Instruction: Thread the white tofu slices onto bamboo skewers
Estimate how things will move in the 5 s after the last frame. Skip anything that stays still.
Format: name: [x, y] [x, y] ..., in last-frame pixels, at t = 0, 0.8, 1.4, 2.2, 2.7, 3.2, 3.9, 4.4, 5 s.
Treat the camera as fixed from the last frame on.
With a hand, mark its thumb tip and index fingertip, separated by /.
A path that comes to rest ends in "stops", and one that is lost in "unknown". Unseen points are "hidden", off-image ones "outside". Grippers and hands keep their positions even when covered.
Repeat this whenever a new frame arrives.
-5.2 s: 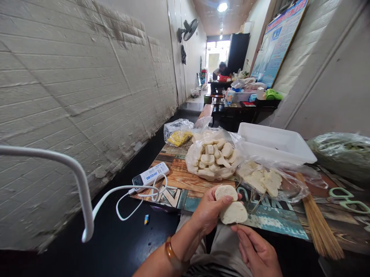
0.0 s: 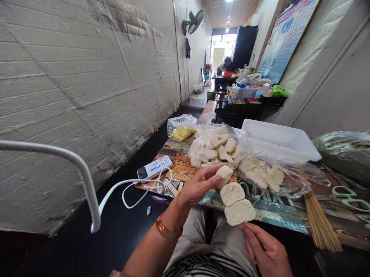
bamboo skewer: [243, 224] [244, 225] [244, 225] [243, 222] [244, 224] [247, 226] [246, 228] [242, 222] [244, 215]
white tofu slice: [239, 212] [241, 213] [241, 214] [240, 212] [241, 214] [243, 216] [243, 218] [238, 212] [241, 203]
white tofu slice: [232, 193] [232, 194] [234, 194] [234, 196] [236, 199] [237, 199] [237, 203] [232, 196] [235, 187]
white tofu slice: [224, 175] [228, 178] [228, 179] [229, 181] [231, 185] [231, 184] [233, 188] [229, 183] [231, 174]
left hand: [225, 178]/[230, 167] [229, 179]/[232, 172] [233, 185]/[233, 175] [234, 189]/[235, 178] [236, 192]/[239, 182] [234, 192]/[239, 183] [238, 189]/[239, 196] [233, 184]/[234, 188] [221, 170]/[240, 175]
right hand: [244, 231]/[236, 230] [244, 232]/[237, 228] [245, 232]/[238, 227] [243, 228]/[237, 230] [242, 224]/[243, 242] [245, 226]/[248, 246] [244, 228]/[250, 251] [240, 229]/[235, 231] [246, 222]/[236, 218]

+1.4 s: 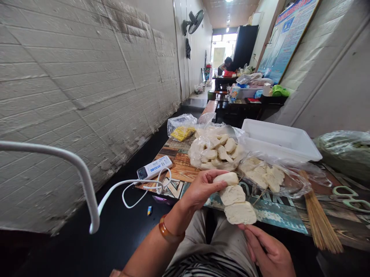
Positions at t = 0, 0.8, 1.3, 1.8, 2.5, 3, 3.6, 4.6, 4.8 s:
bamboo skewer: [243, 225] [242, 223] [243, 224] [246, 227] [245, 228] [241, 223] [243, 215] [253, 215] [262, 216]
white tofu slice: [240, 214] [239, 212] [240, 214] [242, 216] [242, 218] [238, 212] [240, 204] [249, 202] [258, 202]
white tofu slice: [233, 195] [233, 197] [235, 199] [236, 199] [236, 203] [231, 197] [234, 188] [246, 187] [253, 187]
white tofu slice: [227, 179] [227, 181] [229, 185] [230, 185] [231, 188] [228, 183] [231, 174] [242, 173] [251, 172]
left hand: [231, 185]/[232, 175] [233, 189]/[234, 178] [235, 192]/[238, 182] [232, 192]/[238, 183] [237, 189]/[238, 196] [232, 184]/[233, 188] [220, 170]/[240, 175] [253, 175]/[250, 174] [263, 177]/[263, 176]
right hand: [244, 232]/[238, 228] [242, 228]/[236, 231] [241, 225]/[242, 243] [244, 227]/[247, 246] [243, 228]/[249, 251] [239, 229]/[234, 231] [245, 222]/[236, 218] [255, 220]/[243, 221] [266, 221]/[253, 221]

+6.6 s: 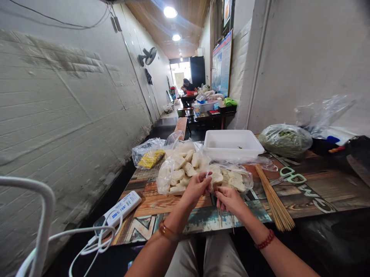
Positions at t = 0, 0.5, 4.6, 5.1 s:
clear plastic bag of tofu skewers: [230, 178] [228, 183] [224, 186] [224, 186]
bamboo skewer: hidden hidden [267, 200] [226, 218]
left hand: [213, 176]/[213, 174] [212, 190]/[215, 183] [208, 243]/[202, 251] [182, 191]/[184, 199]
right hand: [211, 191]/[210, 190] [214, 200]/[213, 197] [264, 206]/[261, 192] [231, 234]/[226, 222]

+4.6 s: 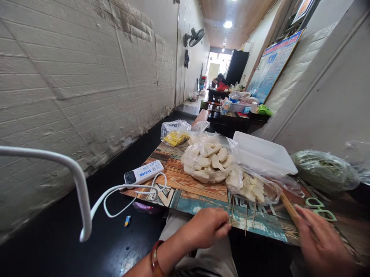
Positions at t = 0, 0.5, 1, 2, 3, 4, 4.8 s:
bamboo skewer: [301, 217] [247, 215] [235, 211] [231, 217] [229, 217] [232, 221] [234, 226]
white tofu slice: hidden hidden hidden [220, 186] [219, 187] [227, 198] [233, 208]
left hand: [228, 229]/[222, 232] [216, 174]/[215, 183] [210, 156]/[205, 152] [220, 181]/[222, 179] [221, 182]/[224, 183] [222, 188]/[224, 183] [236, 206]/[237, 204]
right hand: [296, 221]/[294, 207] [250, 230]/[245, 219] [240, 227]/[232, 217] [235, 236]/[227, 217] [235, 241]/[229, 223] [236, 241]/[230, 228] [237, 243]/[229, 232]

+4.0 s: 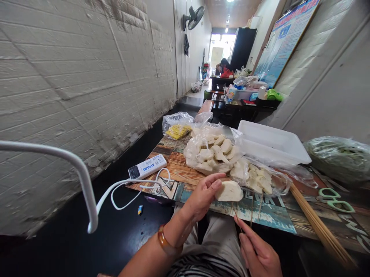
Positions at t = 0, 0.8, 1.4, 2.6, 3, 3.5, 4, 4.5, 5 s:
bamboo skewer: [236, 214] [238, 218] [239, 222] [237, 221] [237, 221] [233, 225] [234, 224] stops
white tofu slice: [229, 192] [235, 202] [237, 208] [234, 209] [235, 208] [231, 213] [231, 210] stops
white tofu slice: hidden hidden hidden hidden [212, 153] [221, 176] [223, 178] [224, 180] [226, 184]
left hand: [223, 182]/[227, 176] [238, 201]/[240, 198] [243, 207]/[243, 210] [208, 157]/[212, 148] [217, 155]/[212, 154] [223, 174]/[219, 173] [226, 174]/[224, 172] [227, 177]/[225, 174] [230, 183]/[227, 177]
right hand: [239, 233]/[233, 220] [240, 235]/[233, 224] [241, 231]/[234, 225] [236, 229]/[228, 225] [236, 229]/[229, 224] [234, 235]/[227, 229] [234, 233]/[228, 227] stops

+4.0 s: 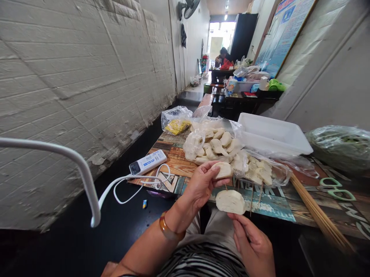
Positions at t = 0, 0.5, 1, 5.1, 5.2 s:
left hand: [223, 166]/[223, 165] [225, 169]/[223, 166] [228, 175]/[225, 170] [210, 137]/[213, 132] [210, 138]/[213, 134]

